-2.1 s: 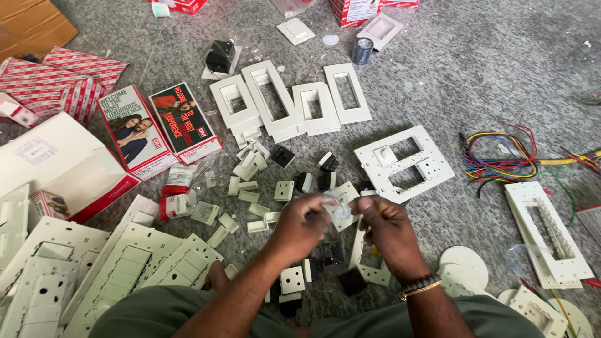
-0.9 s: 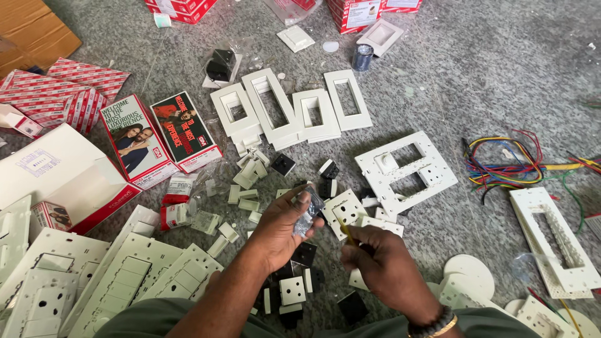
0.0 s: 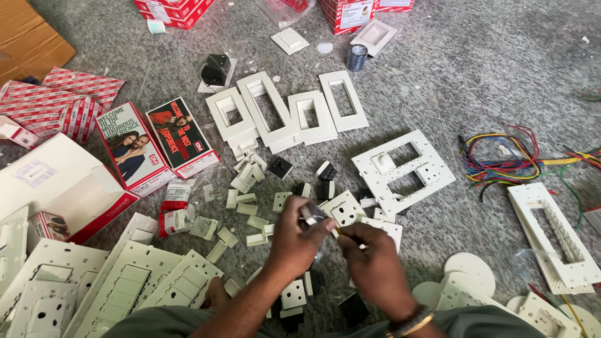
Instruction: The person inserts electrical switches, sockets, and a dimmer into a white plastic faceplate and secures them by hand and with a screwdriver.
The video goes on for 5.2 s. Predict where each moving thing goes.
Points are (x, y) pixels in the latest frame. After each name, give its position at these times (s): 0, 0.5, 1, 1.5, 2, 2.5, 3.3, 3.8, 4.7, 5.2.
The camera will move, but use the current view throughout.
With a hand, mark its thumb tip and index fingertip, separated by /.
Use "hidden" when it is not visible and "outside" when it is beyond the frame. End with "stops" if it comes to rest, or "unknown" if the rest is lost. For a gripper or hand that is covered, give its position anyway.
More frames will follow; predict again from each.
black and white socket module: (317, 218) (318, 232) (318, 230) (320, 250) (321, 240) (341, 237) (370, 211) (410, 202) (404, 206) (387, 214)
clear plastic wrapper: (316, 228) (312, 236) (306, 238) (309, 252) (307, 242) (313, 267) (244, 223) hidden hidden hidden
yellow screwdriver: (351, 240) (347, 231) (346, 228) (360, 236) (351, 242) (376, 212) (397, 220) (426, 225) (428, 218) (412, 210)
white faceplate with switches: (379, 237) (379, 237) (379, 237) (379, 237) (379, 237) (379, 237) (379, 237) (379, 237) (392, 262) (376, 271)
left hand: (322, 214)/(310, 208) (312, 202)/(330, 228) (309, 204)/(330, 235) (318, 211)/(333, 251) (310, 202)/(331, 238) (334, 247)/(334, 212) (248, 233)/(254, 210) (150, 312)/(139, 297) (345, 256)/(332, 243) (352, 251)/(347, 238)
right hand: (341, 238)/(337, 238) (353, 240)/(348, 240) (357, 237)/(354, 231) (337, 250)/(336, 227) (341, 243)/(341, 235) (360, 219)/(357, 221) (371, 215)/(375, 202) (425, 210)/(425, 191) (407, 220)/(400, 195) (384, 230)/(390, 211)

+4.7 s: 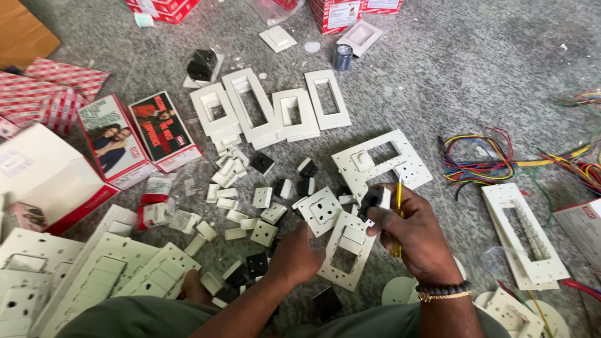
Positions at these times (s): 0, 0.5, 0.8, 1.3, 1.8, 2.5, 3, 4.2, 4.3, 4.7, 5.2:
black and white socket module: (376, 202) (360, 210) (319, 223) (308, 222) (308, 219) (300, 232) (318, 227) hidden hidden hidden hidden
yellow screwdriver: (397, 214) (384, 206) (340, 221) (335, 223) (352, 215) (335, 220) (361, 218) (344, 219) (341, 221) (330, 224) (340, 230)
white faceplate with switches: (347, 251) (341, 255) (296, 215) (292, 210) (299, 206) (298, 227) (309, 221) (312, 234) (311, 236) (301, 228) (304, 227)
left hand: (323, 252)/(311, 239) (329, 247)/(325, 235) (284, 221)/(290, 219) (288, 215)/(295, 214) (302, 228)/(295, 200) (300, 231)/(292, 215) (314, 224)/(301, 198) (309, 250)/(306, 213) (309, 253)/(306, 215) (309, 245)/(308, 222) (305, 240)/(306, 215)
right hand: (377, 216)/(372, 192) (356, 225)/(363, 207) (315, 242)/(325, 214) (305, 244)/(316, 210) (319, 223)/(350, 193) (308, 239)/(324, 221) (325, 226)/(337, 222) (316, 239)/(332, 234) (316, 242)/(332, 238) (308, 240)/(312, 224) (307, 230)/(321, 227)

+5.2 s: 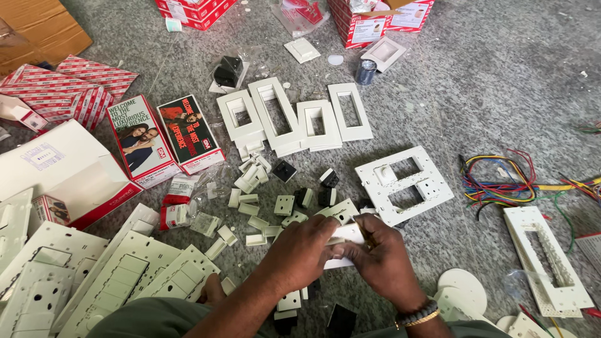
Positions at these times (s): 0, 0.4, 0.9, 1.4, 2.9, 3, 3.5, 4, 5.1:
black and white socket module: hidden hidden hidden (323, 206) (320, 234) (322, 235) (341, 232) (335, 242) (348, 226)
yellow screwdriver: (369, 244) (363, 237) (374, 239) (384, 240) (385, 228) (389, 232) (399, 225) (388, 234) hidden
white faceplate with switches: (344, 240) (345, 243) (334, 245) (333, 212) (335, 237) (336, 238) (351, 231) (322, 244) (335, 226)
left hand: (330, 252)/(332, 226) (323, 257)/(328, 242) (337, 244)/(326, 220) (313, 207)/(316, 201) (337, 240)/(330, 224) (335, 238)/(331, 223) (330, 225)/(306, 201) (315, 223)/(317, 231) (305, 198)/(315, 218)
right hand: (336, 242)/(349, 239) (335, 245)/(350, 239) (345, 231)/(357, 232) (365, 223)/(358, 226) (353, 244)/(354, 232) (356, 237)/(354, 229) (358, 235)/(360, 229) (385, 248)/(384, 246) (367, 233)/(355, 221)

